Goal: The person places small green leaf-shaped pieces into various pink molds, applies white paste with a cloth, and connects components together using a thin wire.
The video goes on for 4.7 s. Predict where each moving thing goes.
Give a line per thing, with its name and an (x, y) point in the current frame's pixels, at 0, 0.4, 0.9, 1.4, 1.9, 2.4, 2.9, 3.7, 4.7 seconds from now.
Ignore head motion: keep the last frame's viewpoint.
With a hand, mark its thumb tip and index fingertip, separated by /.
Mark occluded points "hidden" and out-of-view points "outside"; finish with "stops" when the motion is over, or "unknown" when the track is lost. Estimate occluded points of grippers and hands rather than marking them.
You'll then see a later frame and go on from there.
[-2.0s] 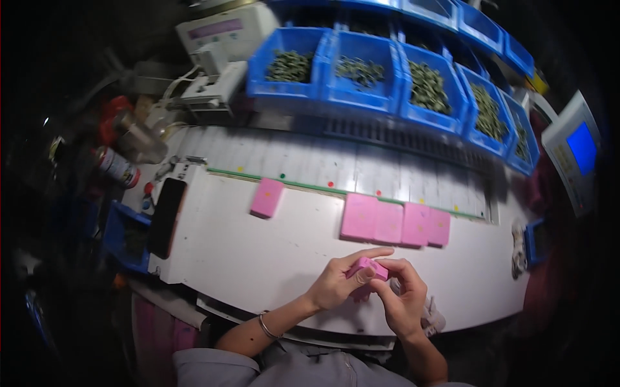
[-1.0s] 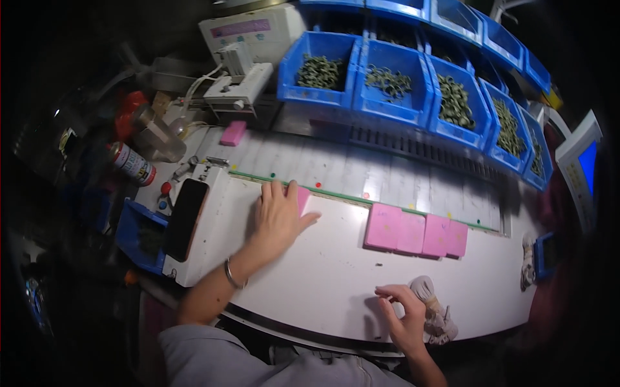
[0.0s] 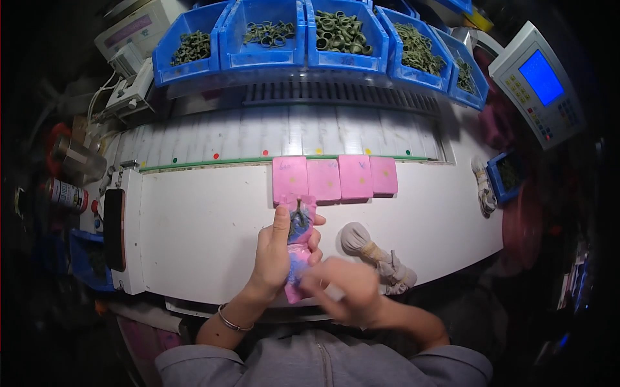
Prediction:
pink rubber mold with blue cavity: (298, 246) (310, 255) (296, 284) (330, 295) (315, 289) (323, 273) (327, 275) (323, 251) (326, 249)
tied white cloth pouch: (379, 257) (379, 257) (379, 257) (379, 257) (379, 257) (379, 257) (379, 257) (337, 224) (338, 226)
green leaf-shaped wax piece: (299, 222) (311, 236) (339, 247) (328, 268) (326, 273) (398, 71) hidden hidden hidden
left hand: (279, 203)/(318, 223) (291, 209)/(324, 237) (280, 226)/(329, 250) (341, 276)/(346, 259) (324, 269)/(336, 258) (316, 224)/(326, 227) (266, 215)/(322, 194) (302, 204)/(331, 204) (314, 207)/(334, 203)
right hand: (307, 281)/(303, 269) (330, 224)/(325, 216) (366, 245)/(361, 236) (351, 271)/(355, 261) (350, 274)/(348, 266) (410, 78)/(405, 79) (343, 226)/(338, 223) (360, 262)/(339, 226) (362, 257)/(342, 226)

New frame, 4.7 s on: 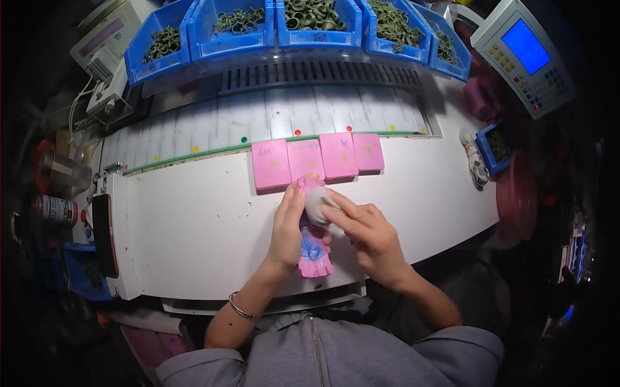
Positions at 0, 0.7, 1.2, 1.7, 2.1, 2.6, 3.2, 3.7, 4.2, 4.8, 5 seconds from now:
pink rubber mold with blue cavity: (313, 234) (317, 223) (325, 225) (279, 223) (195, 239) (128, 149) (114, 135) hidden hidden hidden hidden
tied white cloth pouch: (325, 209) (330, 237) (376, 232) stops
left hand: (297, 191)/(319, 185) (303, 197)/(308, 183) (338, 231)/(335, 192) (261, 202)/(284, 195) (168, 227)/(196, 220) (130, 148)/(128, 142) (134, 138)/(125, 132) (280, 206)/(254, 155) (301, 250)/(289, 209) (306, 327)/(310, 299) (298, 327)/(292, 305)
right hand: (353, 240)/(328, 209) (361, 261)/(330, 233) (331, 235)/(333, 216) (403, 47)/(414, 51) (386, 10)/(390, 18) (392, 57)/(390, 56) (398, 170)/(392, 158) (370, 192)/(374, 154) (304, 247)/(298, 210) (334, 313)/(316, 302) (325, 314)/(311, 306)

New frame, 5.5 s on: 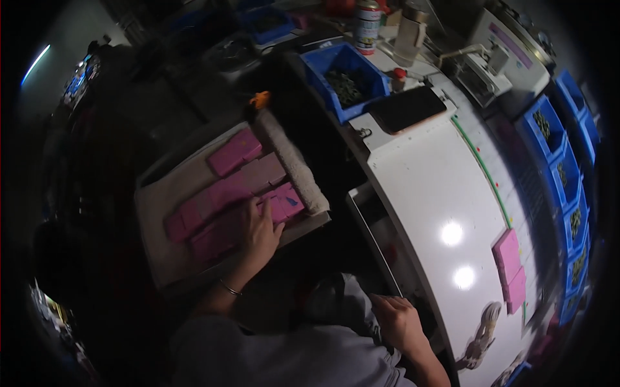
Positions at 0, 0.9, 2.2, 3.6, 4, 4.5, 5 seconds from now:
thick pink rubber mold: (284, 202) (282, 209) (476, 277) (466, 280) (494, 282) stops
pink mold with black band: hidden (265, 219) (467, 237) stops
green wax ring with stem: hidden hidden hidden (466, 288) (490, 295) (487, 299) (498, 318)
larger yellow and pink mold insert: hidden hidden hidden hidden (484, 298) (483, 293) (491, 316)
small yellow and pink mold insert: hidden hidden hidden hidden (498, 291) (473, 309) (488, 306)
left hand: (284, 223)/(273, 197) (274, 234)/(261, 201) (467, 295)/(484, 258) (457, 296)/(472, 265) (471, 291)/(499, 270) (478, 301)/(492, 288) (485, 319)/(502, 311)
right hand: (378, 311)/(374, 296) (301, 213)/(282, 187) (452, 292)/(495, 269) (454, 301)/(482, 274) (478, 302)/(505, 285) (470, 309)/(477, 305) (497, 312)/(495, 303)

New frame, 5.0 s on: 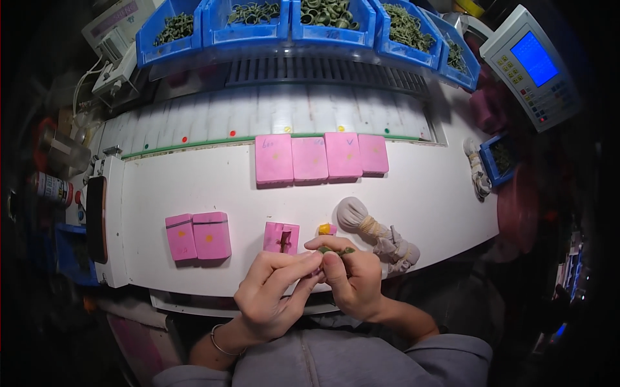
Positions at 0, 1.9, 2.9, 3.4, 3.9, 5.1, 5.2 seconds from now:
green wax ring with stem: (334, 252) (291, 265) hidden hidden hidden hidden hidden
larger yellow and pink mold insert: (314, 272) (262, 283) (245, 254) (288, 251) (316, 259) hidden hidden
small yellow and pink mold insert: (327, 230) (327, 230) (327, 230) (319, 239) (333, 256) (330, 208) (322, 202)
left hand: (318, 272)/(315, 258) (285, 258)/(282, 250) (260, 259)/(250, 243) (281, 262)/(278, 236) (308, 271)/(307, 251) (261, 233)/(244, 214) (263, 232)/(246, 211)
right hand: (321, 254)/(311, 243) (320, 297)/(321, 291) (346, 161)/(340, 157) (318, 247)/(327, 235) (333, 257)/(334, 251) (314, 221)/(334, 193) (307, 216)/(327, 186)

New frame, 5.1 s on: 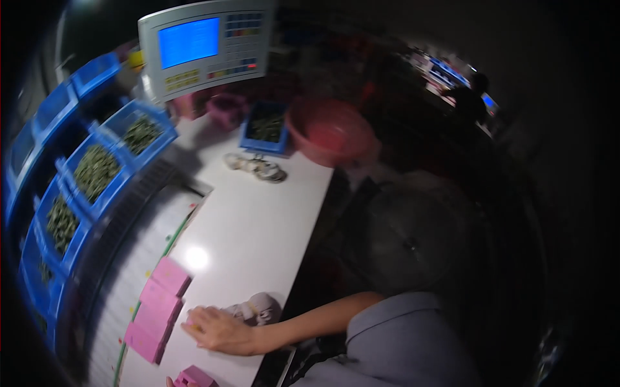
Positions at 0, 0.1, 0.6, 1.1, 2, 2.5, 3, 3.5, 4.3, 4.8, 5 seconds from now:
tied white cloth pouch: (247, 312) (247, 312) (247, 312) (247, 312) (217, 342) (203, 339) (223, 304) (227, 301) stops
thick pink rubber mold: (195, 377) (195, 375) (182, 364) (181, 371) (195, 368) (190, 368) (184, 364) (184, 372) (184, 374) (185, 374) (188, 371)
larger yellow and pink mold insert: hidden hidden hidden hidden (191, 355) (195, 359) (199, 363) (196, 367) (206, 366) (206, 368) (208, 363)
small yellow and pink mold insert: (198, 328) (191, 329) hidden hidden hidden hidden (201, 349) (207, 347) (189, 359) hidden hidden
left hand: (187, 383)/(174, 380) (187, 382)/(172, 377) (171, 375)/(163, 366) (184, 377)/(166, 367) (235, 370)/(179, 355) (228, 369)/(171, 353) (212, 363)/(174, 346) (207, 368)/(185, 361) (221, 374)/(187, 355) stops
right hand: (203, 344)/(185, 321) (197, 344)/(178, 322) (201, 363)/(192, 350) (181, 367)/(183, 359) (226, 363)/(204, 362) (219, 360)/(191, 357) (230, 312)/(196, 312) (227, 353)/(199, 336) (220, 373)/(163, 338) (217, 371)/(168, 348) (217, 367)/(167, 342)

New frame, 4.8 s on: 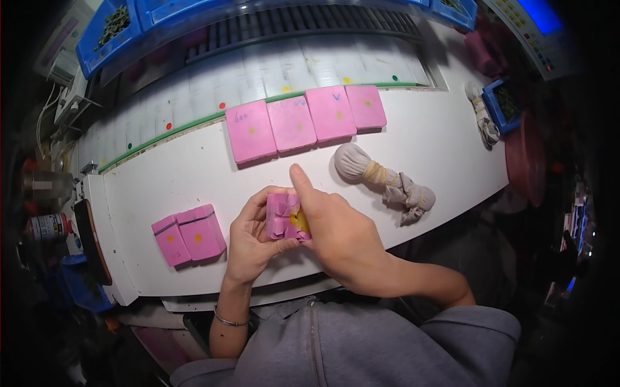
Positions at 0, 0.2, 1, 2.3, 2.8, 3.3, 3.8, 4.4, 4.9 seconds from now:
thick pink rubber mold: (287, 217) (296, 218) (299, 225) (187, 218) (78, 181) (91, 129) (79, 135) hidden hidden
pink mold with black band: (201, 232) (201, 232) (201, 232) (201, 232) (201, 232) (201, 232) (201, 232) (242, 218) (266, 221)
left hand: (302, 244)/(281, 188) (307, 245)/(285, 187) (294, 233)/(282, 197) (168, 190)/(220, 170) (81, 180)/(95, 160) (105, 129)/(92, 128) (213, 209)/(177, 181) (263, 225)/(218, 190) (285, 231)/(244, 192)
right hand: (304, 236)/(297, 170) (309, 232)/(309, 164) (311, 237)/(296, 192) (535, 59)/(536, 49) (534, 61)/(538, 49) (534, 67)/(537, 53) (455, 94)/(445, 80) (274, 219)/(267, 193) (303, 206)/(289, 185)

